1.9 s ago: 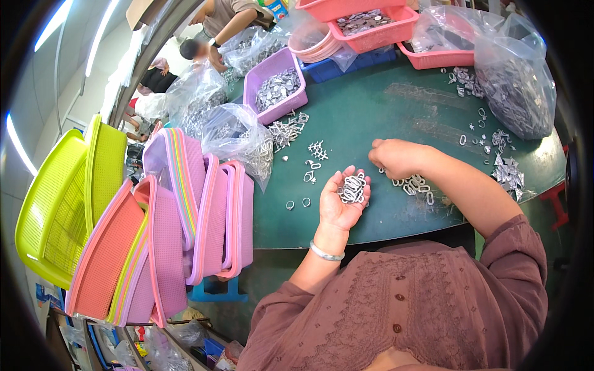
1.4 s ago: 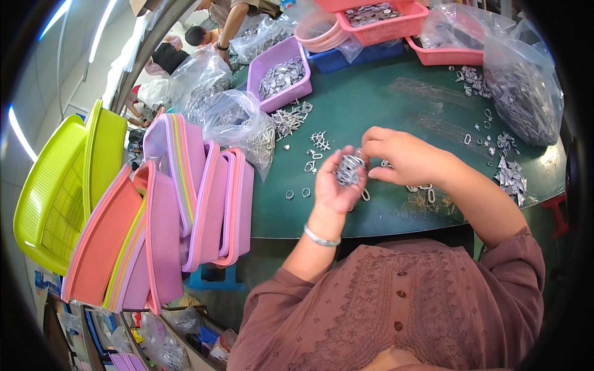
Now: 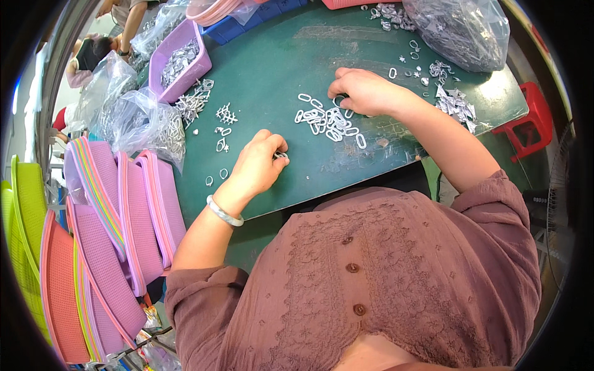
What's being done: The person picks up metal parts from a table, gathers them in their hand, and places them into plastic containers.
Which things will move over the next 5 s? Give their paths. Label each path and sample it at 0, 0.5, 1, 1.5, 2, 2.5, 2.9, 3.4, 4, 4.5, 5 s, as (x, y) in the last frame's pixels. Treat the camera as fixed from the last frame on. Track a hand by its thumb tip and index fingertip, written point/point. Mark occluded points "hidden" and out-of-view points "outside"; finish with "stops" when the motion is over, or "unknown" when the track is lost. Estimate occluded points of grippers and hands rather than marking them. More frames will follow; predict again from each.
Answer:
silver oval link: (393, 72) (393, 72) (393, 72) (392, 73) (377, 95) (361, 110) hidden hidden hidden hidden hidden
small silver pin: hidden hidden hidden hidden hidden hidden hidden hidden (261, 90) (218, 99) (218, 93)
left hand: (283, 161)/(281, 150) (284, 157)/(283, 149) (285, 146)/(282, 142) (273, 135)/(277, 124) (287, 123)/(289, 118) (300, 125)/(292, 121) (292, 126)/(290, 130) (274, 141)/(277, 144) (273, 157)/(284, 149) (269, 161)/(273, 154) (278, 158)/(283, 147)
right hand: (347, 104)/(336, 94) (347, 101)/(339, 93) (414, 38)/(406, 33) (397, 73)/(387, 67) (383, 99)/(376, 93) (367, 121)/(368, 111) (324, 106)/(326, 103) (326, 105)/(332, 102) (272, 88)/(275, 89) (223, 92)/(221, 92) (313, 90)/(302, 92)

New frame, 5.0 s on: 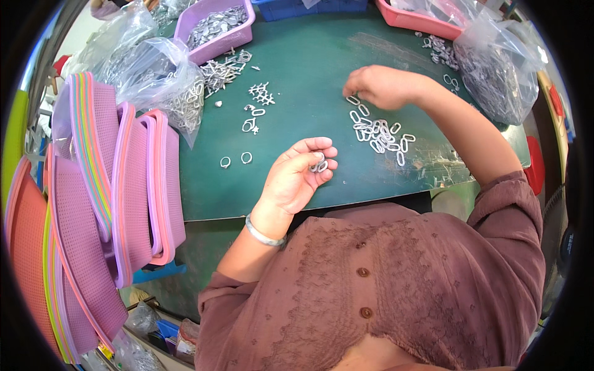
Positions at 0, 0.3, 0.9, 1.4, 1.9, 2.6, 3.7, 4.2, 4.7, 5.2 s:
bunch of silver oval links: (380, 134) (380, 134) (374, 136) (375, 139) (351, 151) (332, 155) (349, 146) (357, 146) (357, 143) (362, 145)
left hand: (320, 154)/(327, 144) (315, 145)/(329, 140) (314, 136)/(334, 135) (319, 135)/(337, 134) (326, 125)/(349, 125) (313, 132)/(332, 133) (331, 121)/(347, 124) (339, 122)/(355, 124) (344, 123)/(357, 123) (347, 122)/(362, 122)
right hand: (362, 95)/(349, 94) (366, 95)/(350, 91) (385, 139)/(357, 122) (382, 138)/(372, 132) (366, 141)/(356, 130) (374, 142)/(372, 137) (393, 136)/(387, 126) (396, 134)/(393, 124) (408, 142)/(400, 127) (395, 135)/(394, 125)

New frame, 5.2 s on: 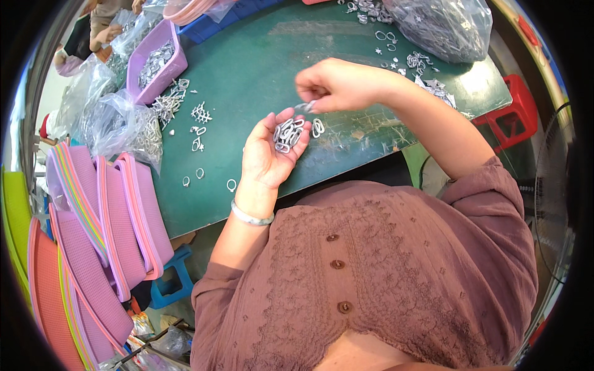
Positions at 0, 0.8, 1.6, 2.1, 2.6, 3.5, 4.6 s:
bunch of silver oval links: (289, 134) (263, 144) (269, 142) (198, 116) hidden hidden hidden
silver oval link: (200, 131) (200, 131) (200, 131) (200, 131) (200, 131) (196, 145) hidden
left hand: (273, 117)/(291, 112) (252, 129)/(263, 120) (248, 119)/(268, 111) (176, 104)/(192, 97) (85, 115)/(92, 114) (205, 147)/(197, 145) (245, 146)/(237, 150)
right hand: (320, 114)/(317, 104) (321, 126)/(314, 121) (270, 135)/(257, 132) (303, 120)/(293, 108) (314, 125)/(307, 116) (212, 125)/(209, 124) (213, 123)/(213, 120)

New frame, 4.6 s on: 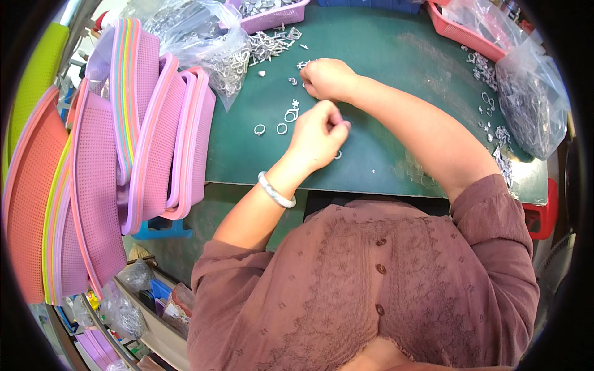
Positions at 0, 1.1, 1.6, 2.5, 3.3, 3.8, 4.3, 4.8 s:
silver ring: (291, 115) (291, 115) (291, 115) (291, 115) (290, 114) (301, 101) (314, 85) hidden
small silver stud: (262, 73) (262, 73) (259, 88) (255, 116) hidden hidden hidden hidden
left hand: (344, 125)/(334, 125) (233, 25)/(229, 18) (266, 77)/(265, 70) (251, 109)/(254, 104) (263, 130)/(256, 125) (255, 124)/(260, 115) (284, 131)/(280, 121) (275, 125)/(280, 115)
right hand: (312, 86)/(311, 83) (349, 70)/(347, 68) (319, 80)/(311, 65) (301, 82)/(294, 82) (300, 119)/(294, 108) (302, 112)/(291, 108) (314, 87)/(305, 80) (336, 147)/(335, 137)

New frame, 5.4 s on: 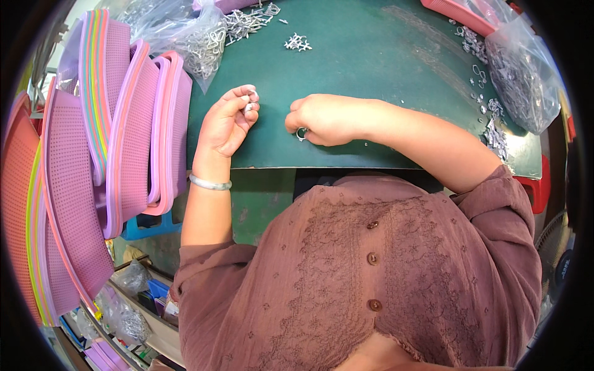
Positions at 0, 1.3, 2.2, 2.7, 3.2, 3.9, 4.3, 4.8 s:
left hand: (247, 98)/(252, 90) (367, 54)/(385, 57) (436, 53)/(450, 69) (445, 54)/(455, 70) (449, 54)/(459, 67) (447, 54)/(457, 70) (447, 56)/(455, 71) (452, 60)/(458, 75)
right hand: (308, 134)/(301, 131) (390, 75)/(384, 69) (477, 85)/(468, 74) (478, 84)/(478, 78) (480, 93)/(478, 86) (464, 83)/(462, 77) (467, 85)/(466, 78) (473, 89)/(472, 85)

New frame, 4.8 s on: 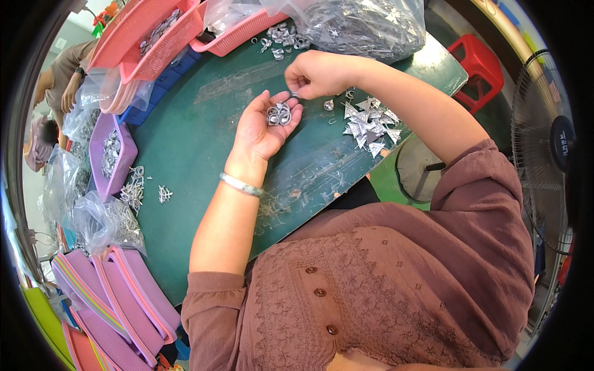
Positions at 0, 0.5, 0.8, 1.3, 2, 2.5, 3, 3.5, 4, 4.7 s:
bunch of silver rings and charms: (278, 114) (283, 115) (287, 116) (295, 116) (238, 162) (234, 222) (229, 233) (204, 250) (216, 204) (248, 118)
pink plastic basket: (125, 31) (125, 31) (125, 31) (125, 31) (125, 31) (125, 31) (125, 31) (125, 31) (119, 21) (135, 6)
left hand: (266, 92)/(286, 94) (270, 92)/(291, 96) (275, 91)/(296, 95) (283, 90)/(303, 96) (217, 136)/(234, 139) (223, 191)/(236, 192) (212, 206)/(228, 202) (195, 229)/(203, 226) (272, 124)/(272, 120) (135, 92)/(122, 90)
right hand: (303, 98)/(301, 92) (328, 106)/(326, 98) (318, 103)/(316, 93) (309, 84)/(305, 78) (269, 80)/(258, 82) (199, 224)/(194, 218) (164, 295)/(160, 294) (184, 165)/(180, 160) (116, 39)/(107, 43) outside

